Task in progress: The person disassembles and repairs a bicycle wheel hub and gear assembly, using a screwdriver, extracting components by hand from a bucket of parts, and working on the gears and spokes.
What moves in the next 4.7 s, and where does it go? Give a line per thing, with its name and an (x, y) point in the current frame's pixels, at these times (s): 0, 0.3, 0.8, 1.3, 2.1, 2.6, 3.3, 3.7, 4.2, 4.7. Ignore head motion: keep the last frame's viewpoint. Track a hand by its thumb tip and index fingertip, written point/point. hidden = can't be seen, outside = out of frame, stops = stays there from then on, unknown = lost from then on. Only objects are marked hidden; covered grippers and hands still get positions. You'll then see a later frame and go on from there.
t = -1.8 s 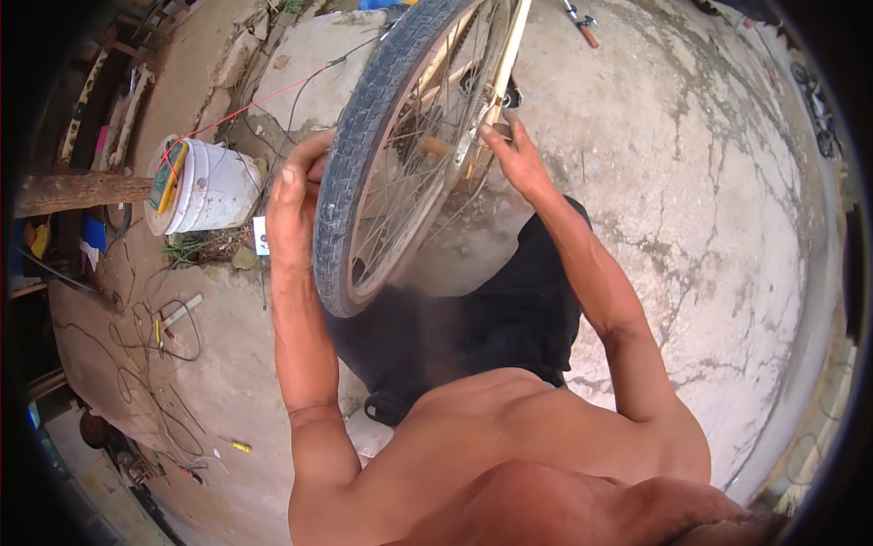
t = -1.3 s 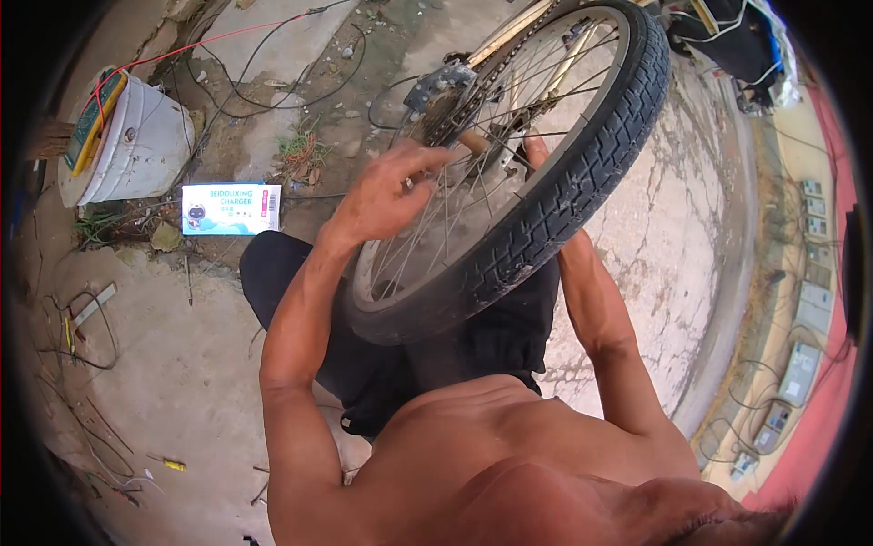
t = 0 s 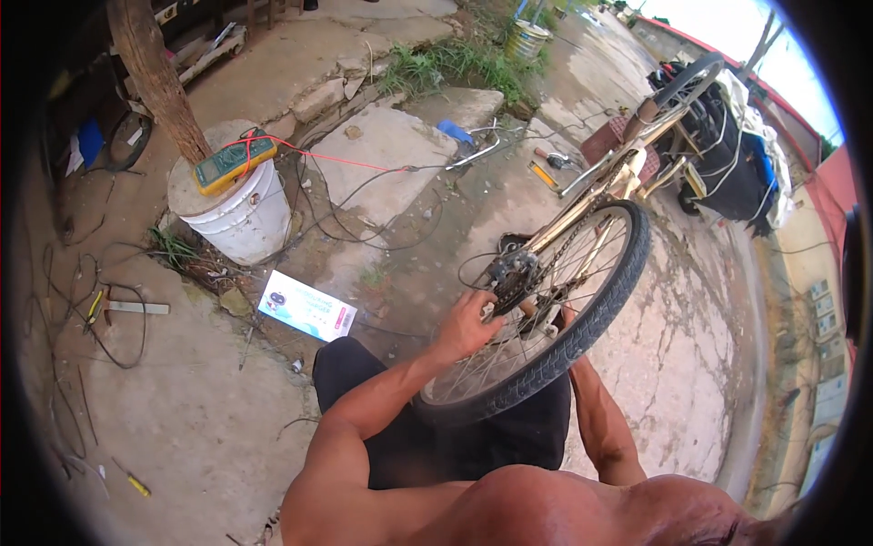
cream-colored bicycle: (580, 239) (577, 245) (574, 249) (562, 264) (586, 274) (573, 273) (569, 278) (552, 274) (526, 258) (525, 256)
left hand: (502, 321)/(491, 298) (500, 322)/(484, 300) (494, 325)/(486, 300) (501, 326)/(491, 300) (484, 302)/(479, 300) (482, 287)/(475, 292) (493, 333)/(487, 317) (501, 333)/(493, 315) (487, 323)/(466, 305) (495, 320)/(492, 303)
right hand: (565, 298)/(541, 299) (555, 302)/(542, 295) (558, 306)/(550, 296) (607, 259)/(593, 257) (611, 239)/(584, 247) (609, 240)/(582, 251) (601, 241)/(576, 243) (597, 245)/(571, 244) (590, 240)/(565, 245) (595, 238)/(576, 239)

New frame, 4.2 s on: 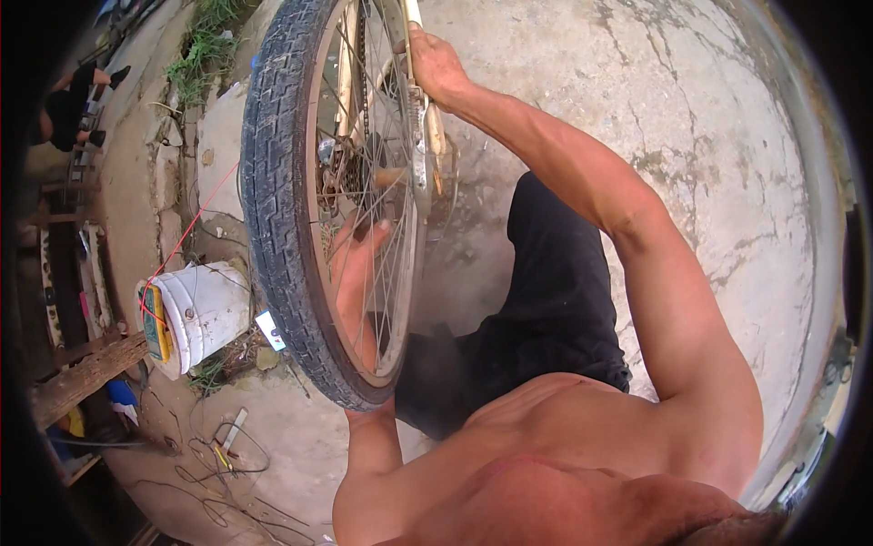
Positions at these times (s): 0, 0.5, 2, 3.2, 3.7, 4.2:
cream-colored bicycle: (362, 123) (353, 126) (395, 112) (393, 49) (395, 50) (388, 58)
left hand: (388, 222)/(368, 213) (391, 214)/(383, 191) (355, 535)/(345, 514) (519, 515)/(517, 512) (517, 521)/(507, 526) (501, 523)/(485, 536)
right hand: (409, 29)/(400, 57) (404, 24)/(404, 39) (405, 37)/(395, 49) (397, 7)/outside (405, 3)/outside (404, 5)/outside

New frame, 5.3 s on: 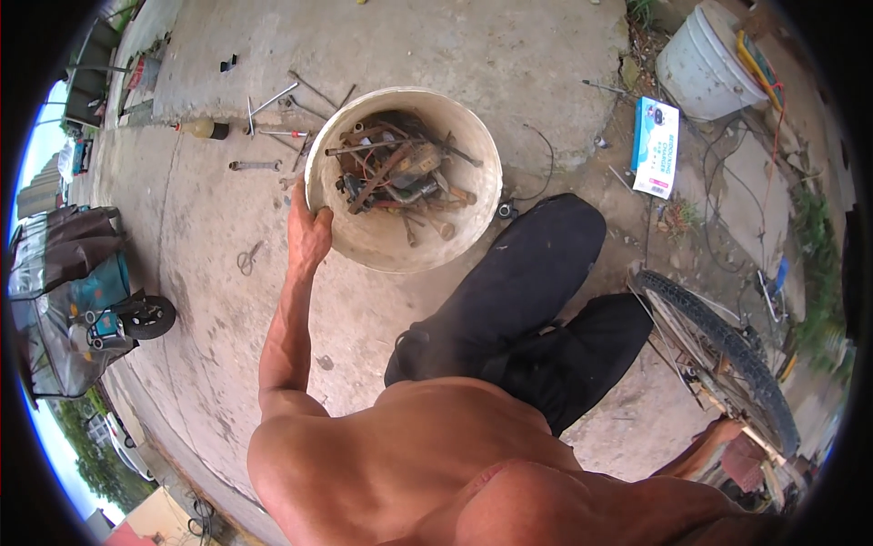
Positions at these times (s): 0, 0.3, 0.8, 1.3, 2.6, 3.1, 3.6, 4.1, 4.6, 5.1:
cream-colored bicycle: (726, 379) (722, 376) (725, 378) (728, 380) (739, 362) (744, 346) (747, 362) (730, 356) (728, 360) (738, 359)
open white bucket of tools and parts: (404, 179) (388, 172) (433, 189) (334, 137) (376, 137) (376, 137) (376, 137) (376, 137) (376, 137) (356, 147)
left hand: (322, 211)/(305, 173) (308, 197)/(296, 162) (341, 210)/(326, 167) (270, 142)/(266, 120) (687, 196)/(689, 202) (630, 166)/(631, 177) (665, 219)/(662, 217) (664, 348)/(677, 339) (292, 196)/(265, 189) (299, 169)/(296, 162)
right hand: (734, 411)/(751, 415) (734, 407)/(749, 412) (747, 405)/(756, 409) (739, 403)/(739, 395) (747, 406)/(737, 402) (749, 401)/(736, 391) (748, 408)/(738, 397) (740, 400)/(744, 398) (740, 403)/(743, 403) (667, 391)/(657, 392)

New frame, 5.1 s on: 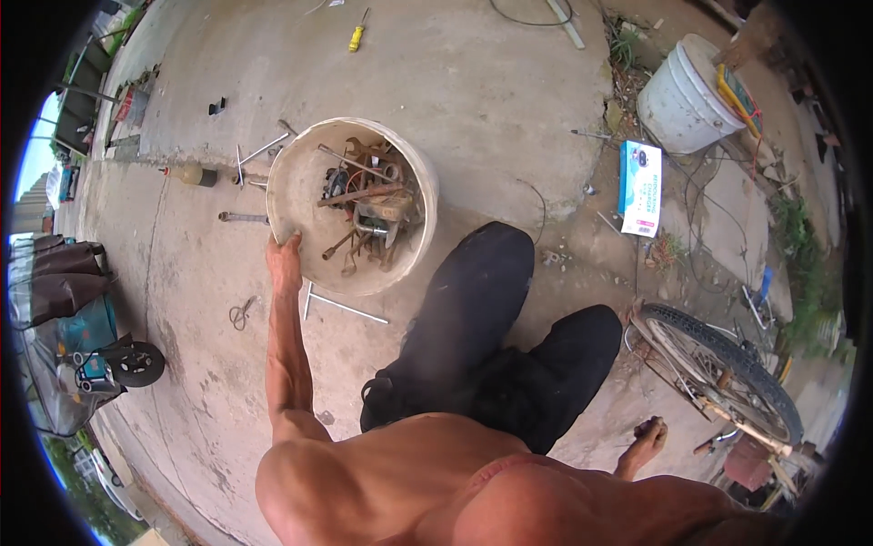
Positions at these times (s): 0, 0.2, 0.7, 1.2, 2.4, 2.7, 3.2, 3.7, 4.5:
open white bucket of tools and parts: (352, 206) (364, 194) (358, 194) (359, 191) (350, 182) (355, 197) (335, 170) (363, 178) (478, 299)
yellow-handled screwdriver: (357, 34) (357, 34) (357, 34) (357, 34) (357, 34) (357, 34) (357, 34) (352, 84) (645, 292)
left hand: (298, 230)/(294, 222) (287, 192)/(283, 181) (264, 170)/(281, 165) (311, 139)/(310, 142) (361, 63)/(361, 52) (334, 51)/(329, 52) (363, 105)/(365, 89) (336, 98)/(348, 84) (561, 301)/(599, 294)
right hand: (666, 418)/(656, 420) (581, 298)/(582, 292) (362, 177)/(361, 166) (373, 186)/(370, 178) (355, 188)/(368, 190) (350, 187)/(365, 191) (356, 194)/(361, 185) (347, 188)/(357, 186) (603, 296)/(596, 256)

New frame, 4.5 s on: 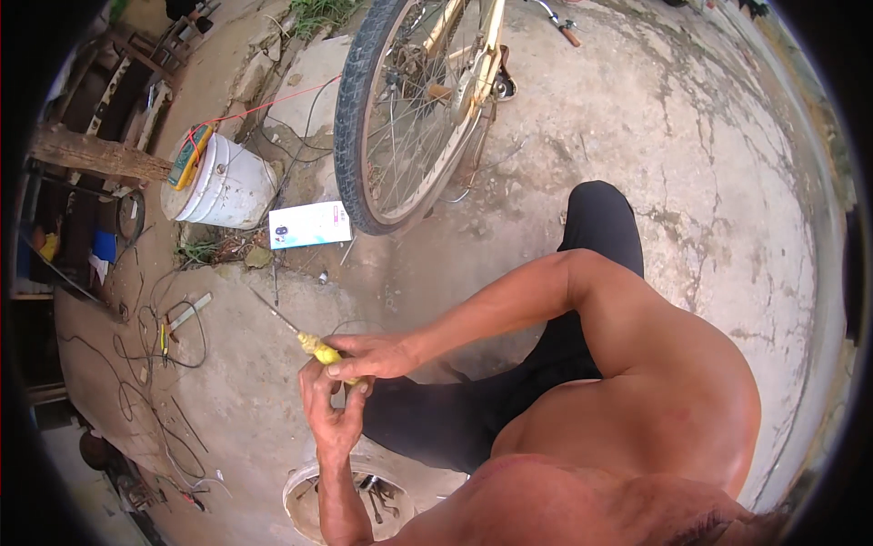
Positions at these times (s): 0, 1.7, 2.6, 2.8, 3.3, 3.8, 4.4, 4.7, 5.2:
yellow-handled screwdriver: (308, 341) (593, 37) (573, 41) (574, 38) (563, 38) (566, 45) (568, 46) (571, 36) (574, 43)
left hand: (357, 389)/(336, 366) (467, 64)/(446, 48) (482, 65)/(455, 48) stops
right hand: (330, 371)/(313, 362) (552, 100)/(534, 97) (559, 89)/(545, 73) (551, 80)/(540, 80) (546, 78)/(550, 85) (562, 65)/(552, 76) (562, 66)/(553, 82) (566, 65)/(554, 56) (558, 73)/(554, 68)

